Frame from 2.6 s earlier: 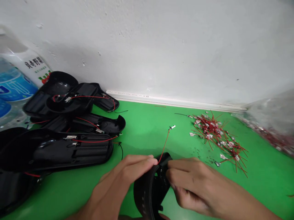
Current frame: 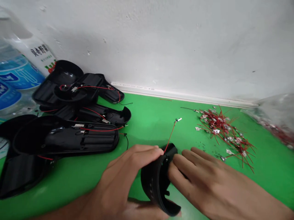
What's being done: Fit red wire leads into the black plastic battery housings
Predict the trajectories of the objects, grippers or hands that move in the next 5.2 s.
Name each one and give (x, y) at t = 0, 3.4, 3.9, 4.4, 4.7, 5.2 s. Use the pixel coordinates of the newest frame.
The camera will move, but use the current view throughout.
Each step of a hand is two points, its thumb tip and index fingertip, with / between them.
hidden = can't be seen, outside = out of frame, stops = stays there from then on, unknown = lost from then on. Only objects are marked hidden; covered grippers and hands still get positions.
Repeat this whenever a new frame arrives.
black plastic battery housing: hidden (157, 201) (157, 178) (158, 186) (161, 191) (153, 178)
red wire lead with metal contact: hidden hidden hidden (182, 148) (165, 168) (165, 175)
left hand: (169, 205)/(159, 155) (130, 185)/(151, 176) (152, 185)/(162, 157) (155, 180)/(168, 160) (149, 168)/(164, 180) (133, 184)/(150, 168)

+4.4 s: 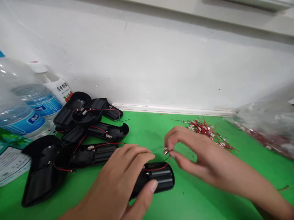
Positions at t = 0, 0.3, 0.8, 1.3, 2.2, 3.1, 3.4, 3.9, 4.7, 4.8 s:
black plastic battery housing: (149, 180) (150, 183) (149, 183) (147, 172) (147, 174) (150, 178) (148, 175) stops
red wire lead with metal contact: (166, 152) (154, 166) (158, 177) (157, 172) (155, 171) hidden hidden hidden (167, 171) (167, 171)
left hand: (147, 177)/(155, 161) (142, 167)/(153, 175) (133, 191)/(147, 174) (138, 177)/(149, 150) (144, 168)/(147, 170) (154, 171)/(151, 163) (148, 169)/(147, 168) (150, 176)/(147, 164) (146, 176)/(144, 171) (148, 174)/(145, 170)
right hand: (173, 150)/(170, 151) (155, 171)/(155, 175) (160, 175)/(163, 186) (164, 169)/(163, 187) (162, 169)/(160, 188) (156, 172)/(159, 193) (163, 179)/(159, 192) (166, 174)/(157, 185) (159, 169)/(154, 173) (160, 169)/(153, 172)

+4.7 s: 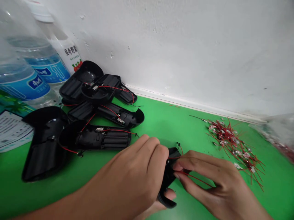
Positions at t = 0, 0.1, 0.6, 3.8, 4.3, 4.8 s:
red wire lead with metal contact: hidden hidden hidden hidden (215, 130) (182, 136)
right hand: (178, 170)/(174, 174) (178, 170)/(173, 173) (178, 170)/(170, 172) (241, 157)/(233, 154) (220, 134)/(214, 135) (182, 139)/(175, 136)

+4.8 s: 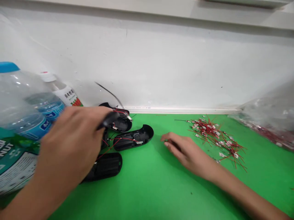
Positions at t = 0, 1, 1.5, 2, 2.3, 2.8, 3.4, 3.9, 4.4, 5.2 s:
black plastic battery housing: (133, 138) (133, 138) (164, 157) (161, 170) (160, 165) (159, 165) (154, 166) (154, 164) (154, 164) (155, 175)
black plastic battery housing: (105, 122) (86, 148) stops
red wire lead with metal contact: (165, 141) (174, 147) hidden hidden hidden (182, 130) (168, 168) (163, 179) (161, 177) (166, 171)
left hand: (102, 124)/(113, 116) (139, 162)/(152, 142) (146, 170)/(156, 159) (137, 170)/(148, 173) (146, 170)/(150, 176) (152, 171)/(150, 177) (150, 180)/(150, 156) (162, 183)/(157, 170) (150, 175)/(151, 151) (147, 190)/(158, 163)
right hand: (166, 142)/(160, 142) (175, 147)/(163, 143) (173, 181)/(173, 188) (182, 166)/(179, 176) (184, 151)/(171, 154) (184, 131)/(179, 128) (168, 169)/(172, 180) (159, 181)/(166, 190) (159, 173)/(166, 191) (170, 171)/(170, 188)

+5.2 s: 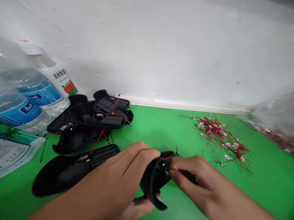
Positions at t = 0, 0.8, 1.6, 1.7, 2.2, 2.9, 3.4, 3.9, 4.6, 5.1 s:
black plastic battery housing: (156, 177) (159, 183) (162, 188) (163, 189) (157, 174) (156, 172) (156, 170) (165, 197) (156, 182) (153, 169)
red wire lead with metal contact: (168, 172) (170, 177) hidden hidden hidden (167, 177) (170, 197) (170, 169) (177, 163) (167, 166)
left hand: (144, 191)/(161, 164) (148, 198)/(162, 168) (161, 196)/(165, 167) (159, 196)/(164, 168) (163, 192)/(165, 164) (144, 189)/(156, 161) (147, 184)/(157, 162) (153, 187)/(171, 182) (148, 196)/(166, 169) (162, 181)/(167, 152)
right hand: (173, 173)/(171, 190) (175, 176)/(187, 201) (173, 179)/(178, 208) (173, 179)/(178, 208) (173, 174)/(170, 187) (171, 173)/(170, 183) (171, 188)/(171, 193) (173, 165)/(175, 174) (178, 167)/(185, 189) (169, 167)/(168, 184)

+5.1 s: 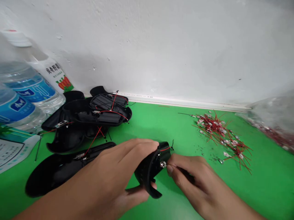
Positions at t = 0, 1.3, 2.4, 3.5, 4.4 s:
black plastic battery housing: (152, 168) (158, 182) (151, 166) (150, 162) (147, 156)
red wire lead with metal contact: (165, 164) hidden (173, 164) (173, 157) (155, 161)
left hand: (161, 180)/(166, 150) (161, 185)/(164, 154) (141, 181)/(155, 151) (143, 173)/(151, 149) (143, 167)/(146, 144)
right hand: (168, 165)/(166, 182) (173, 176)/(166, 189) (169, 163)/(164, 167) (167, 156)/(163, 153) (166, 173)/(149, 150)

